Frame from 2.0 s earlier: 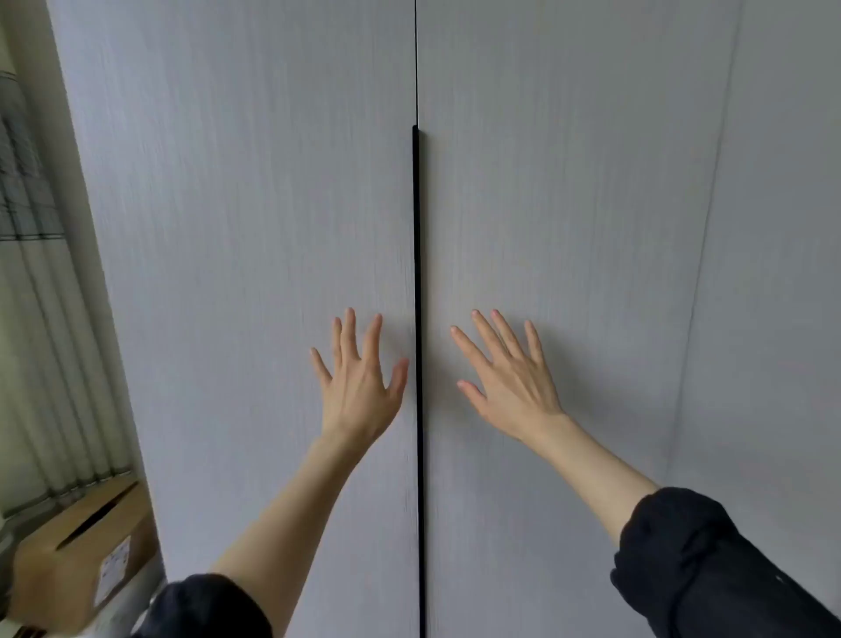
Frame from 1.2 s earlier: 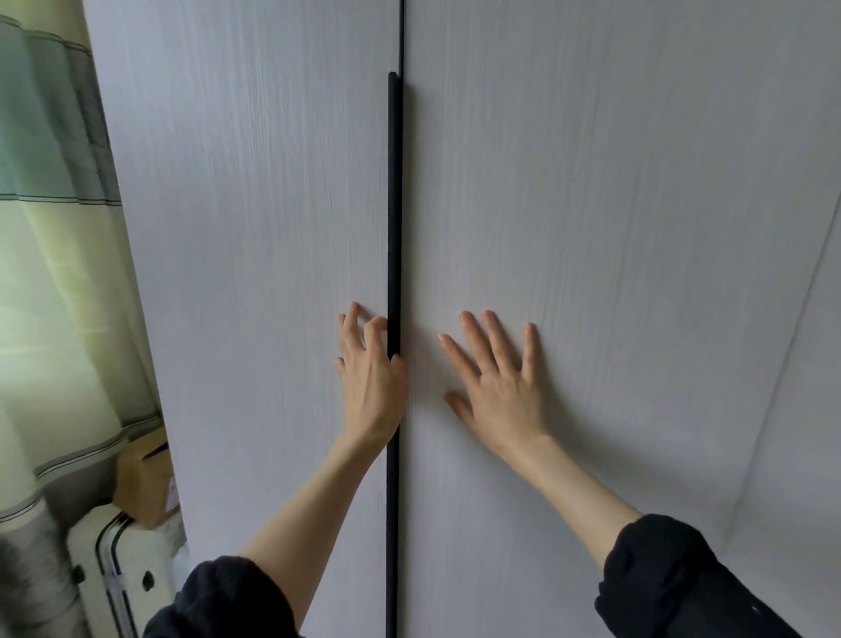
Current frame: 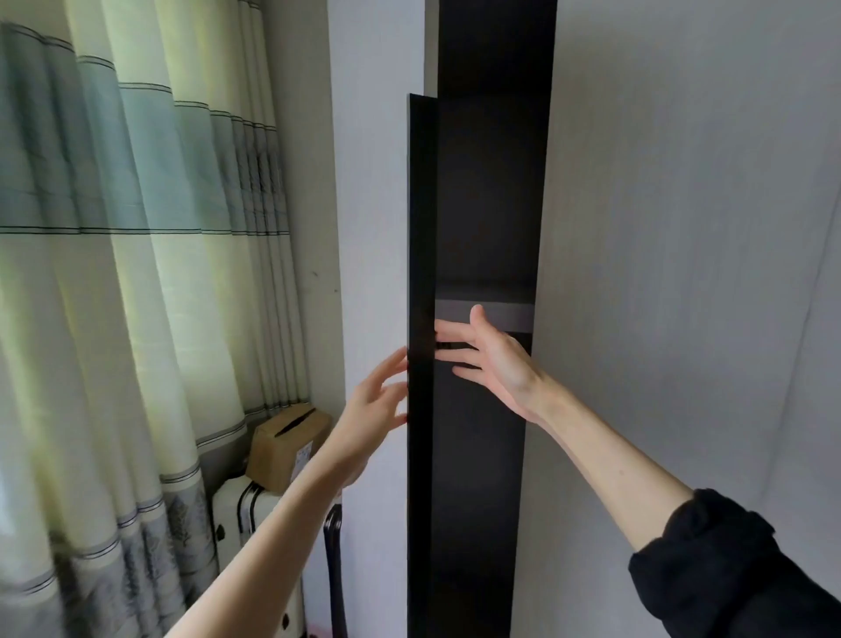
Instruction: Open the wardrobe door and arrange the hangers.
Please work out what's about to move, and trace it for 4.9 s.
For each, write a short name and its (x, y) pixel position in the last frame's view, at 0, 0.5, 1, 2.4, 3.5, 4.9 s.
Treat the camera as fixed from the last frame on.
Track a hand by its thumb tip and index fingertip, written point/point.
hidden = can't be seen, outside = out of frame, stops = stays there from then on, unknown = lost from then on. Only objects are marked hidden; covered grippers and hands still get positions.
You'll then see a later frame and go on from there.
wardrobe door with long black handle: (388, 316) (302, 336) (273, 336) (344, 482) stops
plain wardrobe door without handle: (670, 316) (670, 316) (670, 316) (645, 331) outside (719, 459)
left hand: (412, 373)/(419, 339) (174, 362)/(234, 352) (145, 411)/(163, 394) (517, 315)/(542, 318) outside (572, 442)/(579, 434)
right hand: (465, 309)/(423, 324) (272, 316)/(248, 331) (235, 380)/(243, 371) (550, 368)/(567, 320) outside (688, 458)/(693, 442)

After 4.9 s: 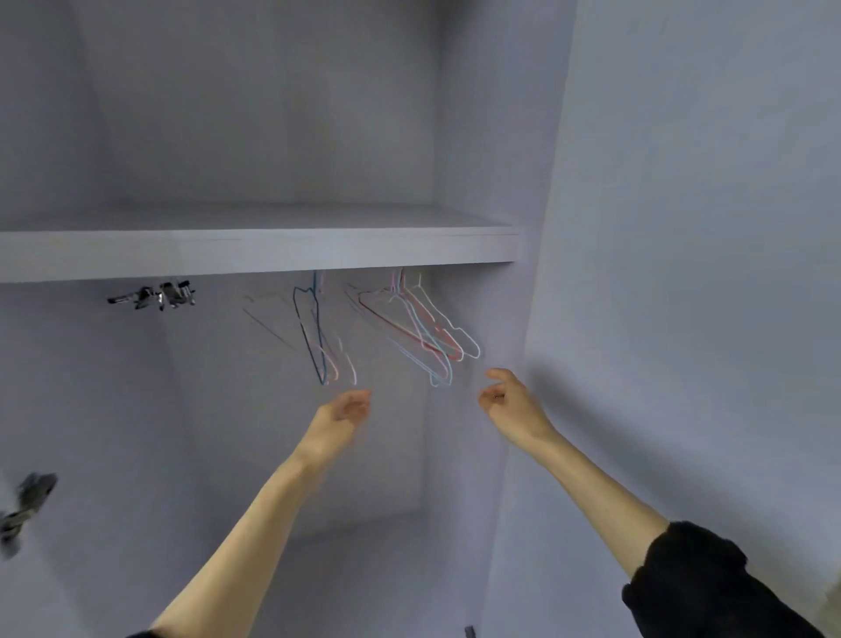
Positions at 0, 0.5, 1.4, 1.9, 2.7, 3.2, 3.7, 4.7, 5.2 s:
white wire hanger: (447, 322) (434, 314) (416, 315) (383, 313) (325, 318) (325, 315) (327, 316) (267, 324) (267, 322)
bunch of blue and pink hangers: (310, 335) (309, 323) (309, 324) (305, 323) (288, 321) (289, 319) (289, 319) (239, 329) (231, 331)
bunch of pink, red and light blue hangers: (414, 332) (405, 322) (398, 326) (371, 323) (315, 330) (313, 328) (316, 329) (257, 330) (254, 332)
left hand: (363, 409)/(371, 394) (321, 365)/(309, 363) (308, 345)/(308, 350) (306, 346)/(307, 351) (278, 369)/(278, 370) (276, 367)/(276, 364) (269, 377)/(267, 364) (230, 396)/(230, 383) (233, 400)/(234, 383)
right hand: (482, 391)/(484, 370) (445, 350)/(454, 330) (420, 356)/(419, 355) (372, 354)/(373, 351) (316, 364)/(320, 357) (310, 361)/(317, 353) (313, 363)/(320, 354) (258, 375)/(262, 364) (273, 376)/(277, 360)

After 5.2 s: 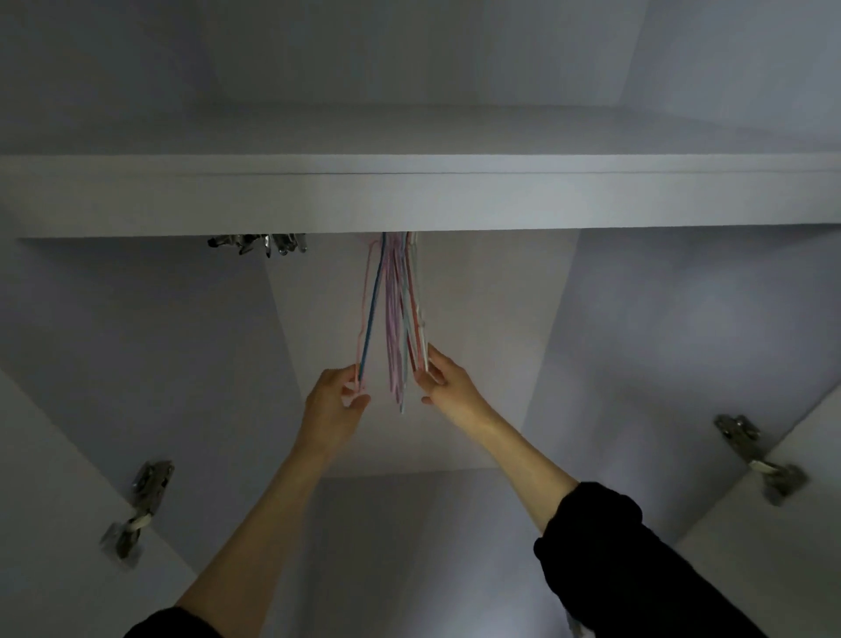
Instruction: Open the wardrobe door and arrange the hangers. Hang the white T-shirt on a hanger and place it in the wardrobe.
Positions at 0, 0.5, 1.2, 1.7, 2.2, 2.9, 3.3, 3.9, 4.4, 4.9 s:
bunch of pink, red and light blue hangers: (401, 316) (401, 299) stops
left hand: (363, 394)/(362, 369) (515, 565)/(524, 543) unknown
right hand: (415, 370)/(416, 342) (607, 576)/(602, 536) unknown

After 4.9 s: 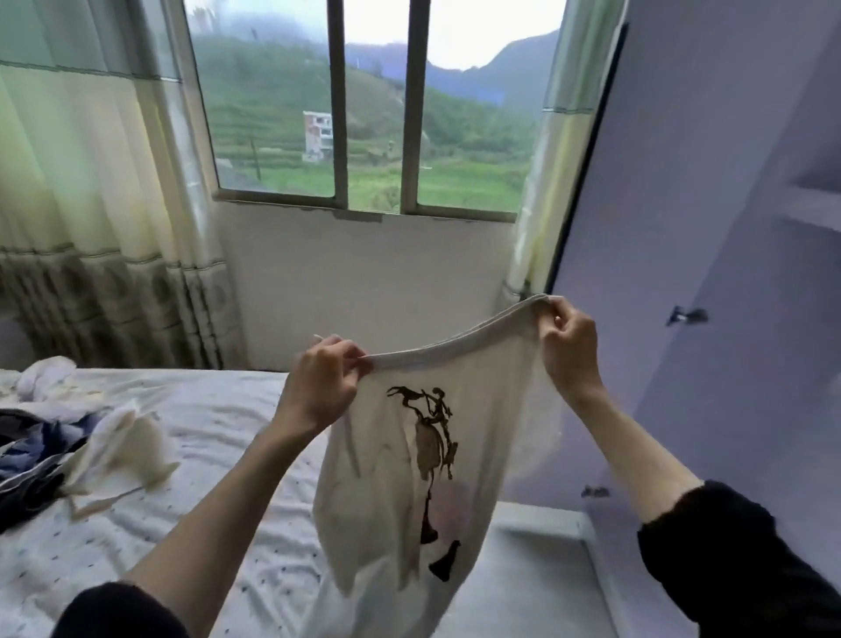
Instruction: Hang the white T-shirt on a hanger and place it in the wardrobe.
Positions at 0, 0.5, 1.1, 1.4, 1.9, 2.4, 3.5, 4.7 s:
white printed T-shirt: (420, 467) (568, 398) (611, 391) (675, 405) (741, 366) (703, 344) (714, 378) (737, 400)
left hand: (362, 363)/(362, 362) (525, 346)/(534, 334) (620, 351)/(607, 347) (656, 367)/(645, 357) (750, 349)/(746, 355) (759, 333)/(750, 335) (769, 374)/(760, 375) (774, 386)/(775, 381)
right hand: (538, 302)/(523, 310) (672, 317)/(664, 317) (734, 389)/(744, 380) (776, 398)/(785, 394) outside outside outside outside

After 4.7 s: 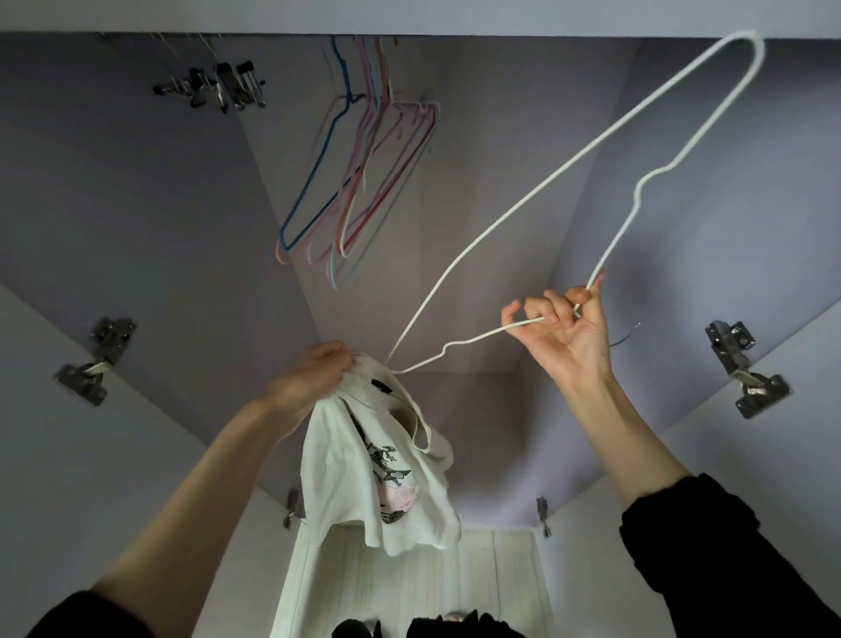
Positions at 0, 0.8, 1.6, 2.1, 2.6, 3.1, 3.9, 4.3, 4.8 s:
white printed T-shirt: (374, 460) (334, 467) (342, 439) (321, 423) (335, 437) (362, 437) (392, 435) (399, 461) (400, 450)
white wire hanger: (578, 237) (561, 219) (391, 310) (372, 334) (397, 333) (433, 335) (424, 311) (432, 320) (445, 330)
left hand: (345, 363)/(349, 368) (304, 352)/(334, 334) (257, 292)/(272, 285) (274, 317)/(296, 310) (204, 306)/(219, 298) (238, 323)/(256, 323) (312, 344)/(322, 341) (343, 347)/(345, 351) (293, 333)/(302, 336)
right hand: (591, 270)/(574, 308) (554, 252)/(553, 296) (424, 297)/(426, 326) (411, 337)/(408, 352) (403, 329)/(404, 344) (400, 337)/(415, 355) (384, 300)/(399, 323) (398, 313)/(410, 334) (413, 325)/(423, 345)

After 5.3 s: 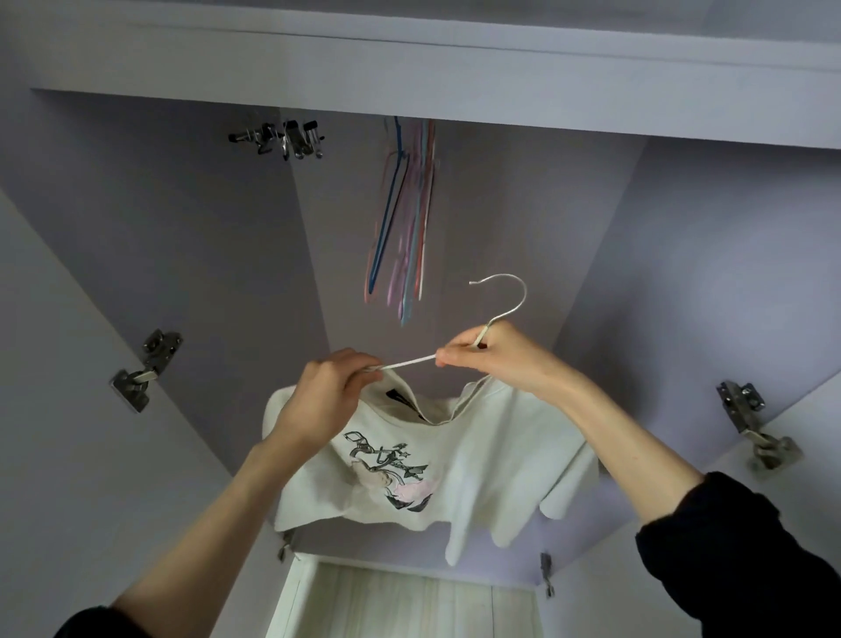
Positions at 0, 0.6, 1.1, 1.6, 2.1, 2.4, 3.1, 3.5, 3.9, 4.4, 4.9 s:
white printed T-shirt: (427, 460) (389, 449) (430, 467) (560, 482) (611, 382) (603, 337) (629, 331) (661, 360) (654, 386) (654, 386) hidden
white wire hanger: (467, 355) (406, 314) (468, 337) (549, 328) (652, 226) (663, 201) (693, 204) (706, 198) (706, 198) hidden hidden
left hand: (371, 368)/(376, 365) (314, 346)/(320, 346) (383, 375)/(386, 339) (474, 306)/(512, 257) (516, 193)/(596, 101) (513, 191)/(614, 93) (518, 198)/(609, 96) (540, 246)/(596, 153) (594, 551)/(611, 493) outside unknown
right hand: (437, 354)/(434, 359) (544, 331)/(541, 334) (494, 358)/(491, 378) (585, 376)/(554, 359) (646, 271)/(629, 256) (652, 236)/(638, 218) (679, 230)/(667, 223) (703, 274)/(709, 246) (716, 607)/(709, 567) outside unknown

